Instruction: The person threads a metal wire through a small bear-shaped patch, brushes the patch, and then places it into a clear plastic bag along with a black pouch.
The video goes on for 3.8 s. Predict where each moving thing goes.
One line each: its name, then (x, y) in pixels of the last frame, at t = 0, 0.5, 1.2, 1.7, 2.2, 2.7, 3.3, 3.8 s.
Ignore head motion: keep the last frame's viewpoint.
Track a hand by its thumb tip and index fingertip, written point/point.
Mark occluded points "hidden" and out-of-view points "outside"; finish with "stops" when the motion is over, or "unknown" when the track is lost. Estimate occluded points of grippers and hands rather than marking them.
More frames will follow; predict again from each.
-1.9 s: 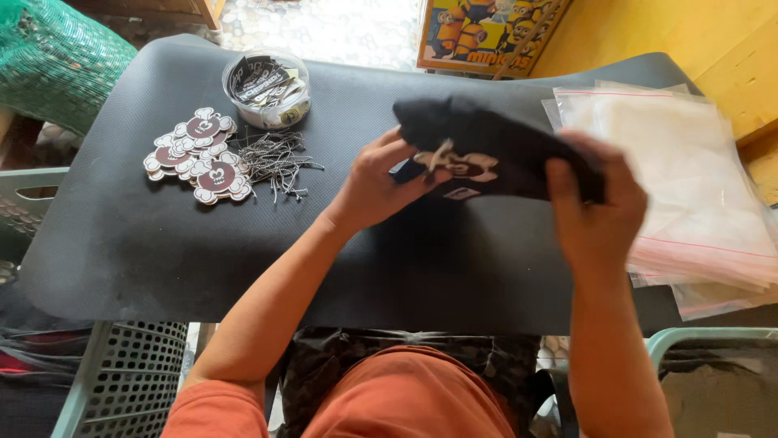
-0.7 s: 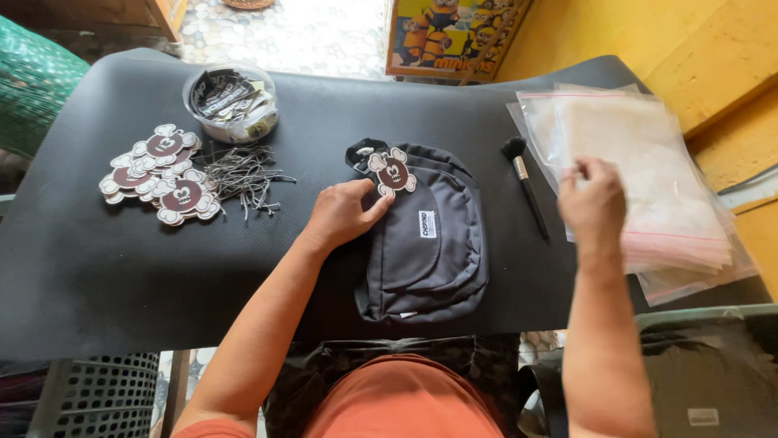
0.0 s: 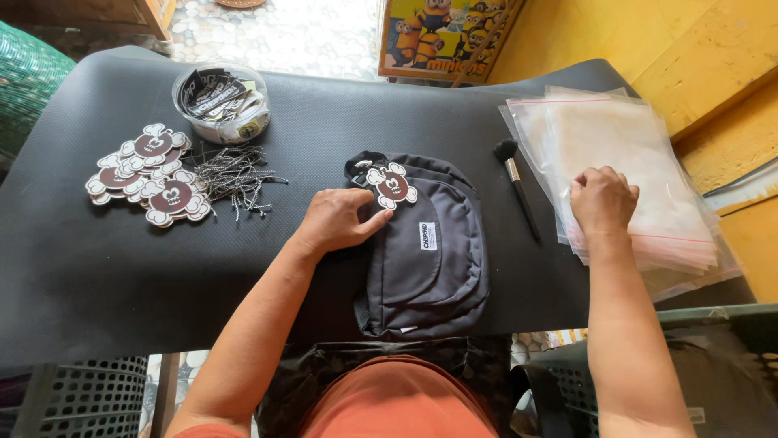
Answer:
clear plastic zip bag: (614, 183) (579, 120) (455, 162) (485, 106) (413, 130) (381, 138) (365, 126) (379, 123)
left hand: (388, 213)/(356, 217) (350, 156)/(357, 185) (393, 211)/(403, 187) (368, 165)/(374, 150) (375, 209)/(390, 200) (386, 203)/(381, 206) (410, 175)/(409, 170) (371, 166)/(367, 169)
right hand: (575, 182)/(579, 185) (598, 126)/(598, 125) (483, 192)/(475, 187) (537, 94)/(544, 72) (487, 127)/(501, 112) (471, 126)/(495, 101) (444, 162)/(444, 151) (462, 152)/(457, 144)

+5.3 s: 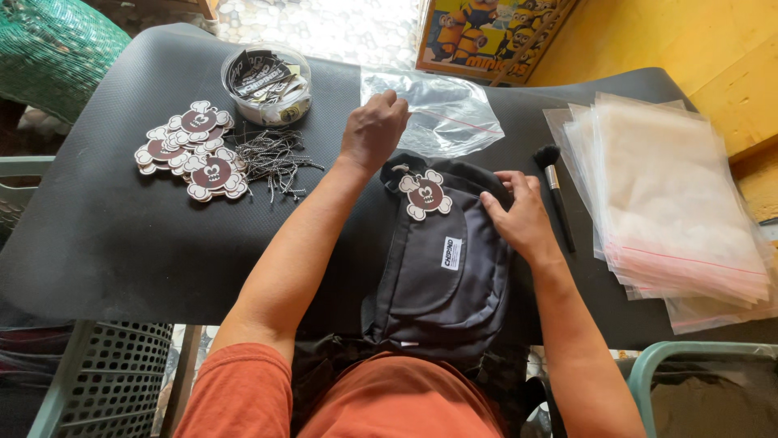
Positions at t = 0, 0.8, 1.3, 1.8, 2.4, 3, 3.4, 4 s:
black pouch with bear-shaped tag: (445, 258) (445, 276) (434, 270) (432, 268) (431, 220) (438, 194) (442, 202) (434, 175)
clear plastic zip bag: (434, 112) (432, 122) (418, 117) (414, 119) (414, 120) (430, 130) (439, 151) (433, 147)
left hand: (404, 113)/(397, 113) (412, 161)/(405, 165) (413, 182)/(410, 180) (411, 183)/(409, 179) (413, 182)/(411, 181) (422, 194)/(424, 195) (392, 210)/(386, 205) (381, 208)/(379, 205)
right hand: (483, 197)/(497, 175) (508, 215)/(515, 199) (491, 208)/(514, 197) (435, 356)/(423, 312) (457, 279)/(443, 270) (476, 254)/(459, 243) (467, 265)/(458, 254) (455, 240)/(455, 203)

